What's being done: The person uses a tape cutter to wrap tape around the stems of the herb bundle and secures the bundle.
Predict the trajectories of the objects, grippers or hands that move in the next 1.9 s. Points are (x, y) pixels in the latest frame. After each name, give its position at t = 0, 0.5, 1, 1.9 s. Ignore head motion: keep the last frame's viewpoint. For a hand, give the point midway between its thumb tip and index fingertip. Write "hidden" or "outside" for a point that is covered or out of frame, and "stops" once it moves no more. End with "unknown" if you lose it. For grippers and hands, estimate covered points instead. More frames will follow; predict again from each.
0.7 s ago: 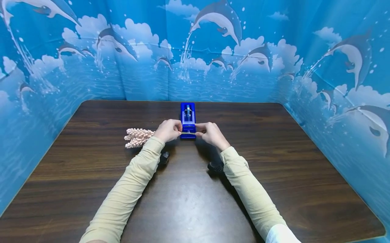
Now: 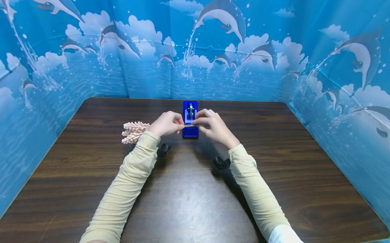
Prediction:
pale pink herb bundle: (146, 130) (149, 125) (163, 104) (166, 96)
left hand: (178, 128) (178, 132) (183, 125) (169, 122)
right hand: (190, 125) (187, 133) (189, 126) (169, 142)

